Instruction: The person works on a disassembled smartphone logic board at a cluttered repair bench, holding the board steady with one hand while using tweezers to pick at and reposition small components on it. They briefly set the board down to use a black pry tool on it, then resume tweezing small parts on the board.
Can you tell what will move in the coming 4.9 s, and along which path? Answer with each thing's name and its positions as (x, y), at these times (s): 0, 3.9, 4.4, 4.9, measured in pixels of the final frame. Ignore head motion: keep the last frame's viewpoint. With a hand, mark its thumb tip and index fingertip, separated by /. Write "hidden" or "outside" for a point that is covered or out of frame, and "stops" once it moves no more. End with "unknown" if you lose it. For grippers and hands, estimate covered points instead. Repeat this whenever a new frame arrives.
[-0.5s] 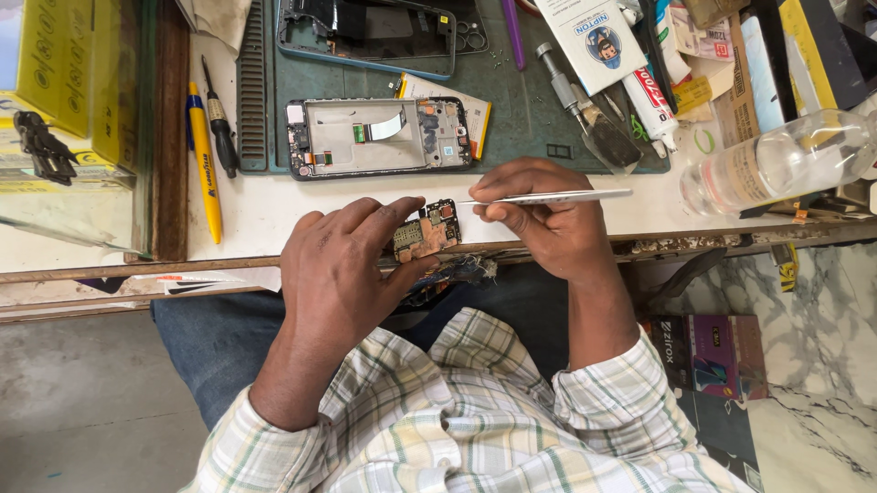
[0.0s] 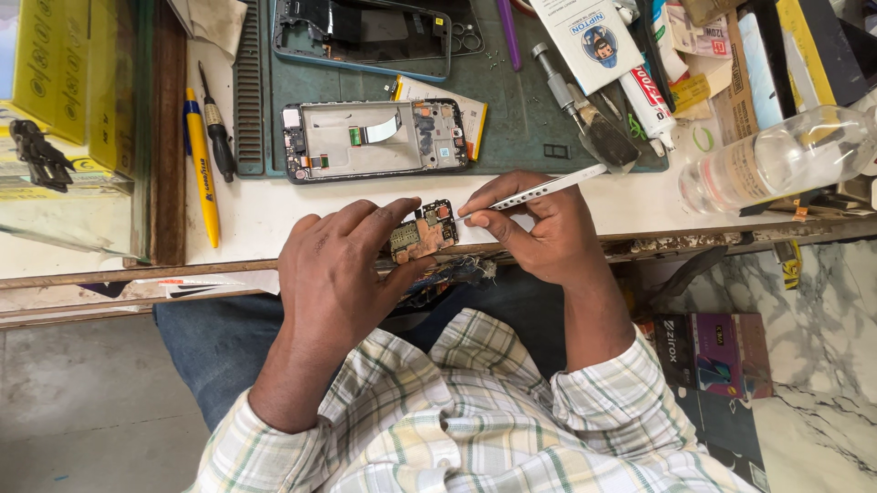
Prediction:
smartphone logic board: (423, 231) (343, 231) (410, 224) (416, 218)
metal tweezers: (534, 192) hidden (634, 119) (555, 196)
left hand: (429, 270)/(410, 201) (352, 257)/(338, 190) (414, 257)/(397, 196) (422, 249)/(406, 180)

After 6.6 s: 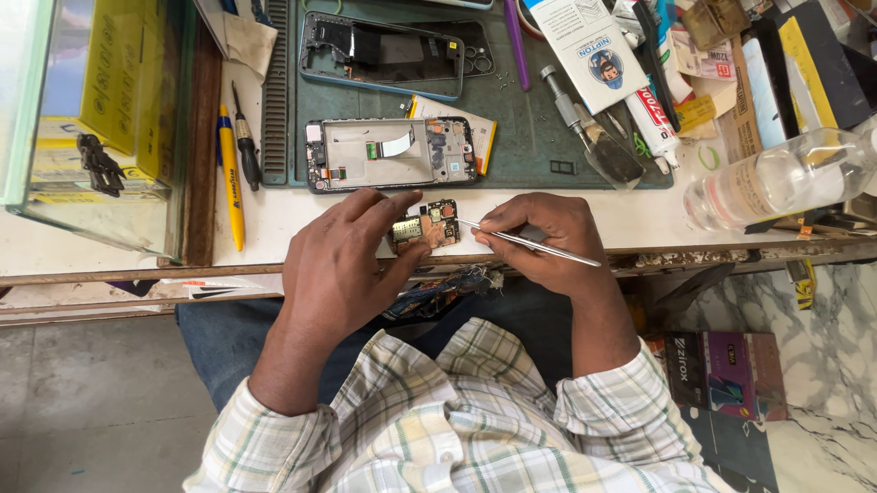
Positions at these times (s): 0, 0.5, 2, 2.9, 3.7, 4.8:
metal tweezers: (529, 244) (529, 246) (533, 253) (542, 229) (540, 220) (532, 243)

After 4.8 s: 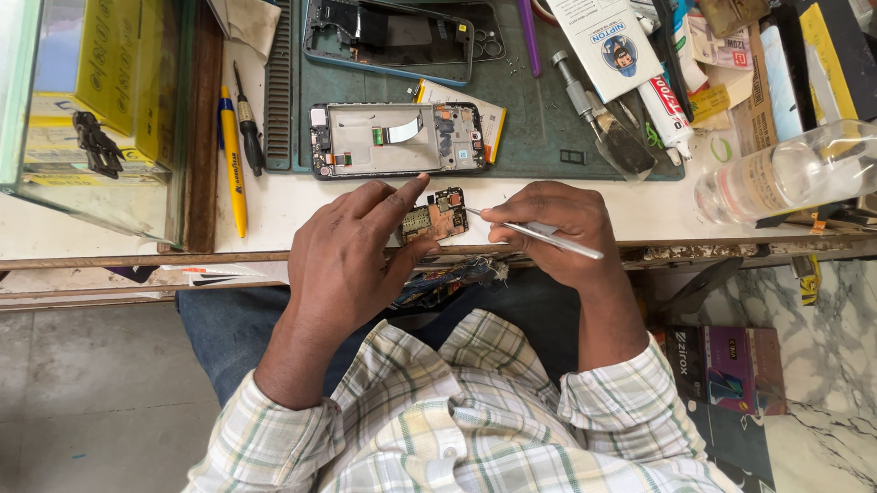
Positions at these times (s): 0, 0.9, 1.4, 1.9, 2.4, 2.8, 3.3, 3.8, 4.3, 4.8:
metal tweezers: (539, 234) (539, 235) (539, 236) (537, 215) (540, 194) (542, 197) (548, 203) (548, 214) stops
right hand: (491, 237)/(488, 212) (493, 241)/(498, 208) (497, 239)/(503, 211) (519, 227)/(525, 205) (534, 207)/(535, 183) (510, 209)/(510, 190) (510, 212)/(511, 194) (504, 219)/(510, 198) (503, 221)/(510, 200) (510, 215)/(512, 198)

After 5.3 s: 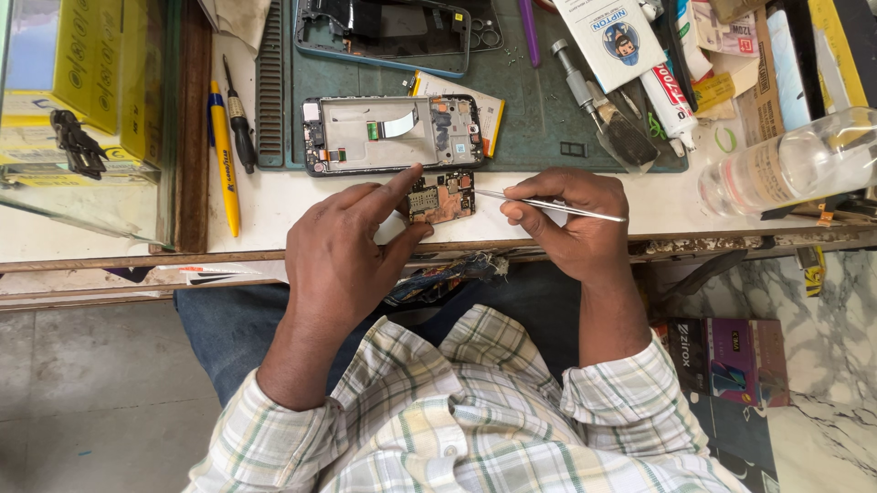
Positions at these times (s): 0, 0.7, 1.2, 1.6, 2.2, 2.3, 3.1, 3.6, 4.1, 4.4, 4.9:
smartphone logic board: (441, 199) (443, 201) (444, 201) (445, 206) (447, 209) stops
metal tweezers: (551, 205) (555, 201) (554, 195) (550, 204) (551, 207) (549, 203) (558, 185) (548, 195) (549, 196) (549, 194) (544, 171)
left hand: (426, 229)/(414, 168) (429, 234)/(415, 172) (430, 234)/(416, 171) (429, 234)/(420, 176) (433, 239)/(419, 182) (433, 240)/(419, 183) stops
right hand: (506, 208)/(514, 194) (512, 204)/(514, 185) (512, 204)/(518, 184) (508, 210)/(514, 195) (506, 214)/(520, 198) (510, 212)/(523, 196) (525, 200)/(530, 184) (512, 207)/(520, 191) (512, 208)/(520, 188) (517, 208)/(522, 186) (505, 193)/(501, 182)

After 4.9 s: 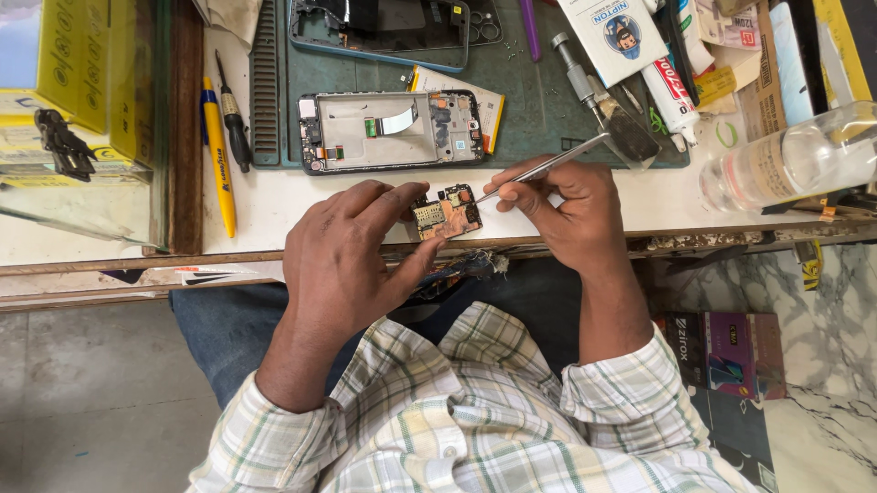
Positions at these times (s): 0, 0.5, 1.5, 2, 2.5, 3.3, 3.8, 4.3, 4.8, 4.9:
metal tweezers: (544, 167) (544, 173) (545, 178) (548, 181) (545, 182) stops
right hand: (504, 190)/(501, 179) (490, 198)/(491, 188) (489, 198)/(491, 188) (494, 197)/(495, 189) (490, 199)/(491, 192) stops

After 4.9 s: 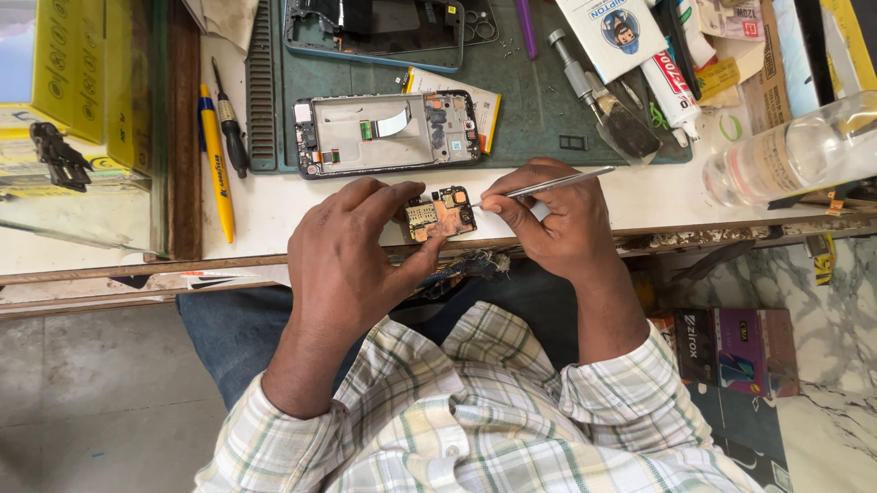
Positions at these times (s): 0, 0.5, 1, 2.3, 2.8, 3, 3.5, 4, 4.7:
metal tweezers: (544, 186) (545, 185) (544, 186) (544, 166) (546, 179) (548, 183) (549, 188) (547, 183) (547, 181)

